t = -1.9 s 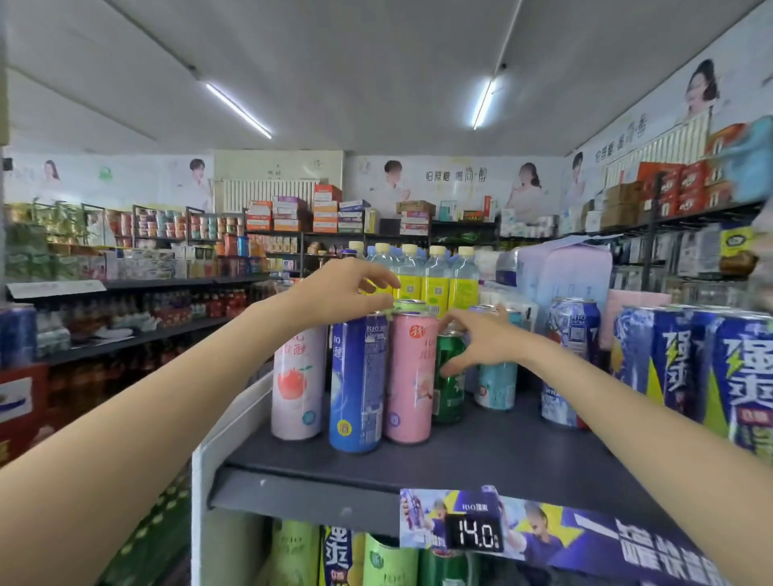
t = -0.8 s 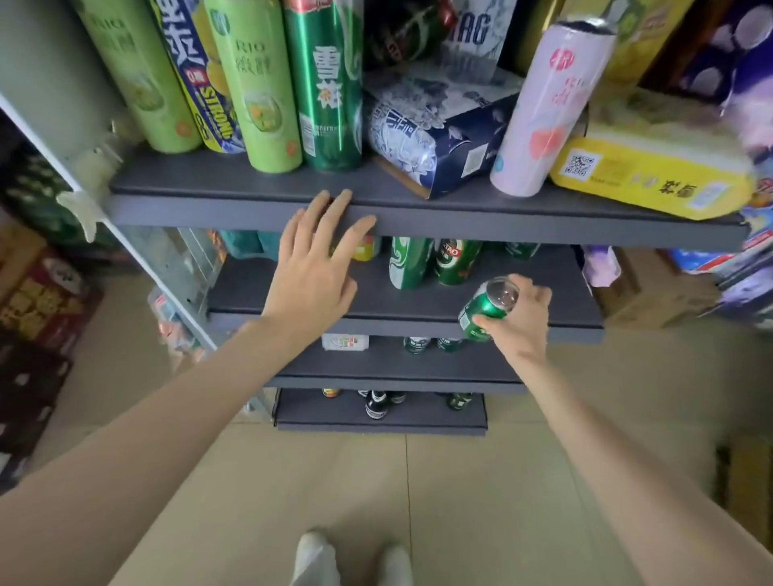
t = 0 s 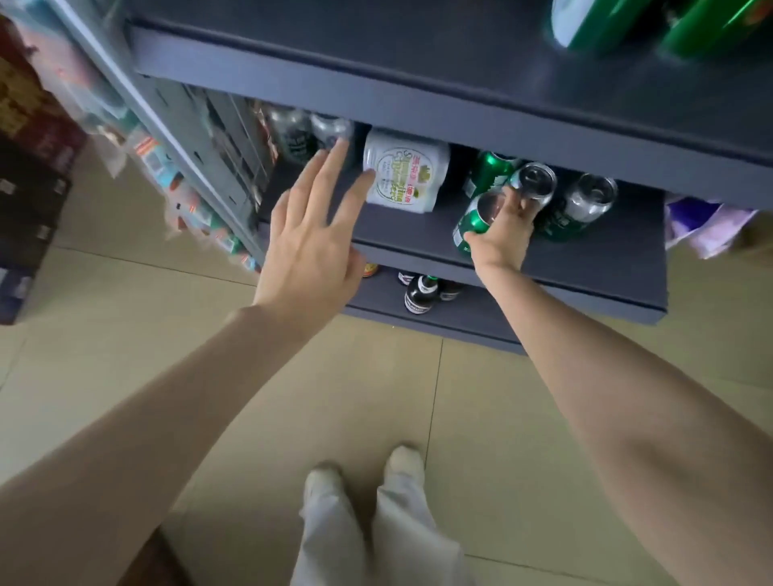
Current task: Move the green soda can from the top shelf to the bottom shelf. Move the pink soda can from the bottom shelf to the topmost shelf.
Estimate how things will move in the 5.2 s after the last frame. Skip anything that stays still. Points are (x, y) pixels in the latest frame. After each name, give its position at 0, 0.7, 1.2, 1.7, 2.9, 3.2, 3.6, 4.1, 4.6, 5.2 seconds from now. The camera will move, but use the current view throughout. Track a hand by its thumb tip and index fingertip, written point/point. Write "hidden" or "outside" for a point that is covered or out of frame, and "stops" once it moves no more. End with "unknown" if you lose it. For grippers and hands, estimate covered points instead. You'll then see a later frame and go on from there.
short green can: (479, 220) (496, 217) stops
white six-pack of cans: (405, 172) (415, 145) (397, 182) (400, 180) (395, 184) stops
left hand: (338, 246)/(359, 174) (392, 174)/(413, 116) (383, 220)/(390, 174) (382, 222)/(359, 202) unknown
right hand: (463, 230)/(503, 187) (389, 209)/(425, 192) (391, 234)/(418, 205) (401, 214)/(414, 185) unknown

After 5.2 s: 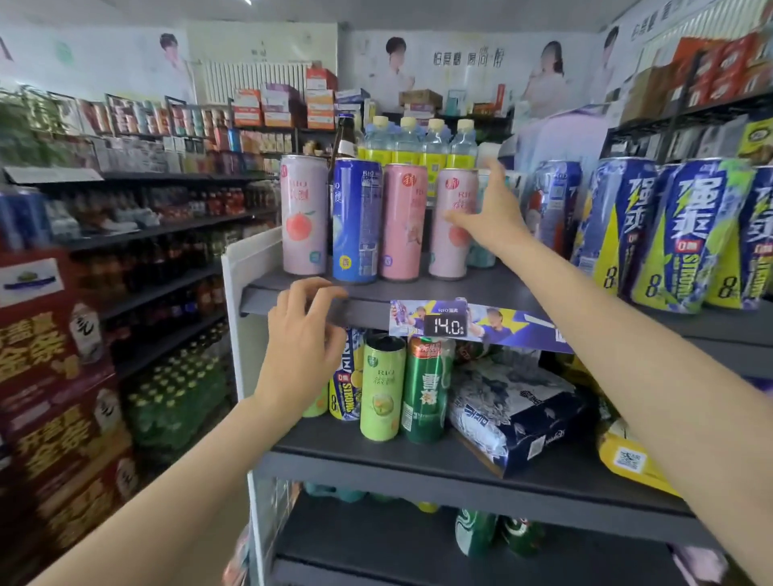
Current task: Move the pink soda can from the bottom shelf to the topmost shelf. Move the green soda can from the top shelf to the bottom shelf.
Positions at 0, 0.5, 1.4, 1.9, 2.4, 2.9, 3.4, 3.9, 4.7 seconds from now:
tall green Snow beer can: (426, 388) (426, 388) outside (584, 561) (577, 544) (574, 530) stops
short silver and green can: hidden hidden hidden hidden hidden hidden hidden (614, 509) outside
left hand: (326, 326)/(339, 295) (362, 396)/(377, 343) (453, 569)/(471, 530) outside/(456, 547) (416, 576)/(441, 534) (401, 550)/(416, 515) outside/(508, 553) (592, 566)/(539, 535) outside/(534, 553)
right hand: (445, 211)/(478, 160) (435, 399)/(465, 334) outside/(604, 577) (567, 556)/(616, 527) (554, 562)/(606, 550) (559, 551)/(596, 529) outside (607, 562)/(629, 515) outside

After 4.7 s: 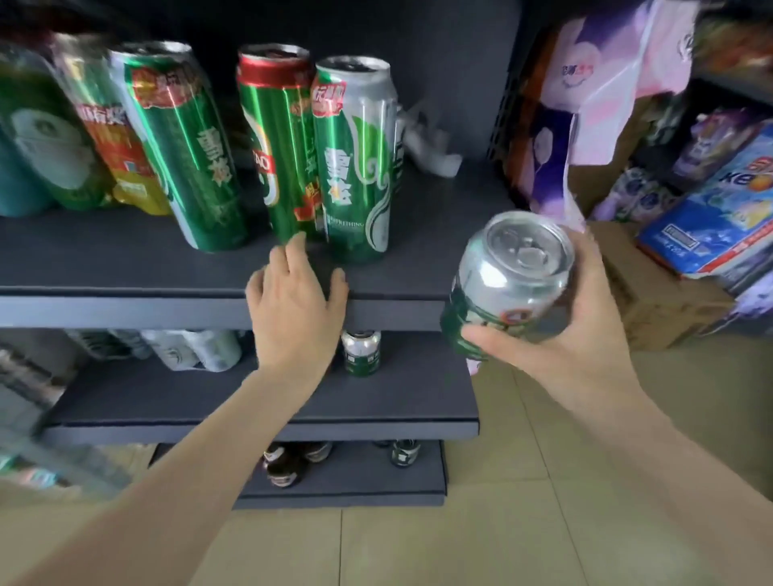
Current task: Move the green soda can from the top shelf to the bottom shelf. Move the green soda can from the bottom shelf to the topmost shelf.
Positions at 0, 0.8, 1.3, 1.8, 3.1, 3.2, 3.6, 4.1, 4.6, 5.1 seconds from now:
short silver and green can: (505, 285) (400, 365) stops
short silver and green can: hidden hidden hidden (395, 131) (340, 361) (341, 360) (334, 366) stops
left hand: (339, 260)/(303, 226) (314, 282)/(304, 268) (385, 233)/(313, 208) (370, 238)/(306, 231) (270, 350)/(244, 284) (270, 350)/(244, 283) (240, 368)/(229, 276) unknown
right hand: (453, 341)/(520, 232) (392, 378)/(429, 341) (428, 213)/(460, 168) (368, 173)/(409, 124) (338, 383)/(370, 365) (338, 379)/(371, 362) (351, 437)/(360, 381) unknown

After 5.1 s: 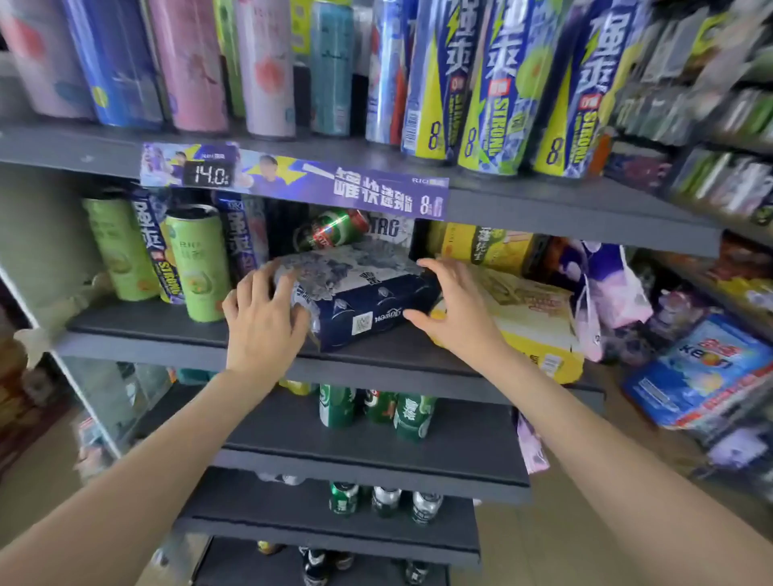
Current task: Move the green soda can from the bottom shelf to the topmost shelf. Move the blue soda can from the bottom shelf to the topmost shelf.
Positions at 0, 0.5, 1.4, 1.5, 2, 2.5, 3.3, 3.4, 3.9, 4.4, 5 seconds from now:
light green RIO can: (199, 263) (199, 263) (210, 278) (200, 279) outside (311, 66) (286, 55) stops
light green RIO can: (121, 245) (121, 245) (111, 236) (112, 243) outside (209, 45) (234, 50) stops
blue lemon Strong can: (157, 245) (157, 245) (157, 245) (157, 245) (157, 245) (157, 245) (157, 245) (157, 245) (169, 243) (122, 259) outside
blue and pink Strong can: (244, 236) (244, 236) (244, 236) (244, 236) (244, 236) (244, 236) (244, 236) (233, 251) (214, 280) (191, 188) (360, 57)
left hand: (297, 305)/(286, 284) (189, 323)/(157, 277) (126, 254)/(96, 227) (117, 268)/(87, 241) outside outside (92, 218)/(95, 179) (102, 241)/(101, 209) (191, 251)/(152, 206) (149, 288)/(129, 232) outside
right hand: (403, 308)/(415, 258) (204, 280)/(207, 205) (189, 289)/(229, 262) (176, 298)/(207, 264) outside (268, 1)/outside (205, 275)/(234, 237) (208, 247)/(263, 215) (179, 299)/(207, 252) (108, 203)/(244, 81) (322, 24)/outside

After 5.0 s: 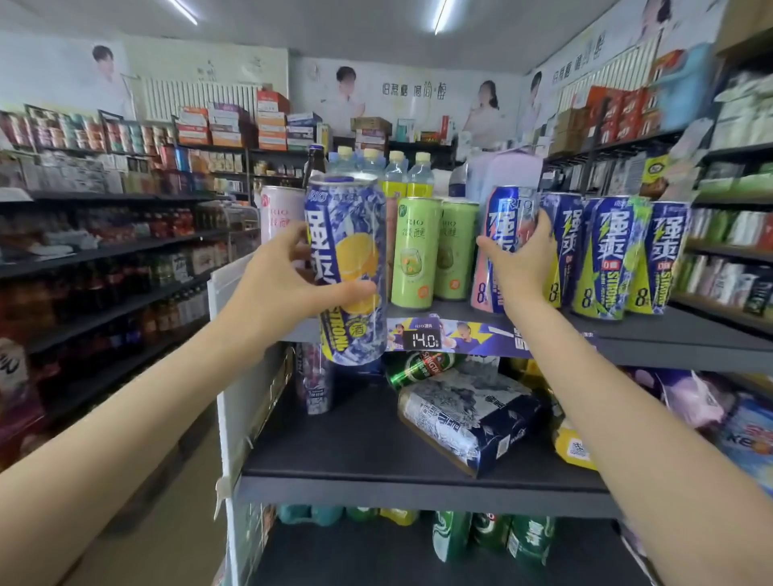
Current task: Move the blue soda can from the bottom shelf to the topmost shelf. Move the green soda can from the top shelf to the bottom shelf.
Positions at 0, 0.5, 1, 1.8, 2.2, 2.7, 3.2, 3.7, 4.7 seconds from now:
blue lemon Strong can: (348, 271) (409, 249) (605, 239) (666, 264) (658, 266) stops
purple grape Strong can: (314, 378) (314, 378) (314, 378) (314, 378) (314, 378) (315, 363) (331, 382) (472, 375) (559, 244)
left hand: (379, 288)/(348, 236) (431, 259)/(403, 216) (546, 239)/(516, 185) (501, 291)/(484, 237) (361, 432)/(364, 406) (328, 396)/(297, 375) (337, 435)/(305, 390) (413, 458)/(412, 368) (410, 368)/(414, 323)
right hand: (482, 234)/(539, 209) (486, 260)/(508, 229) (562, 276)/(658, 201) (633, 282)/(705, 243) (451, 421)/(464, 377) (378, 403)/(396, 364) (369, 406)/(385, 369) (456, 390)/(511, 325) (545, 280)/(567, 249)

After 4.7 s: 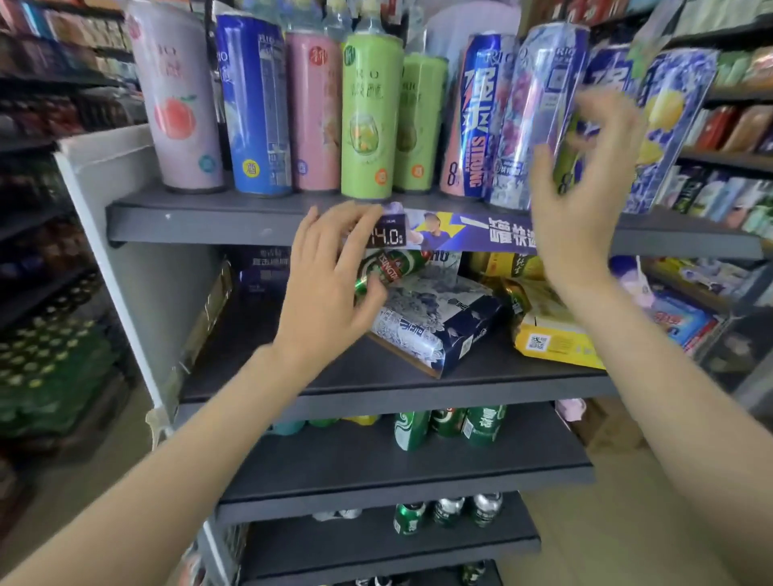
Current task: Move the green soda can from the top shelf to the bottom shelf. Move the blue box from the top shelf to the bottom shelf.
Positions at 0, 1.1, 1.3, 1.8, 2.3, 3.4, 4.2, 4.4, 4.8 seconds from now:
green Tsingtao can with red rim: (393, 266) (382, 264) (367, 269) (415, 389) (482, 453) (445, 430) stops
blue and white beer box: (435, 318) (435, 318) (435, 318) (435, 318) (435, 318) (435, 318) (425, 318) (409, 319) (423, 298)
left hand: (370, 267)/(372, 211) (357, 318)/(340, 268) (350, 319)/(336, 272) (315, 438)/(312, 396) (381, 495)/(388, 458) (387, 484)/(395, 452) (388, 358)/(359, 331) (361, 363)/(330, 335) (373, 358)/(336, 292)
right hand: (536, 147)/(568, 102) (383, 245)/(411, 243) (355, 264)/(385, 244) (418, 390)/(441, 346) (469, 460)/(486, 426) (473, 455)/(479, 426) (446, 345)/(468, 300) (439, 354)/(471, 301) (464, 300)/(496, 281)

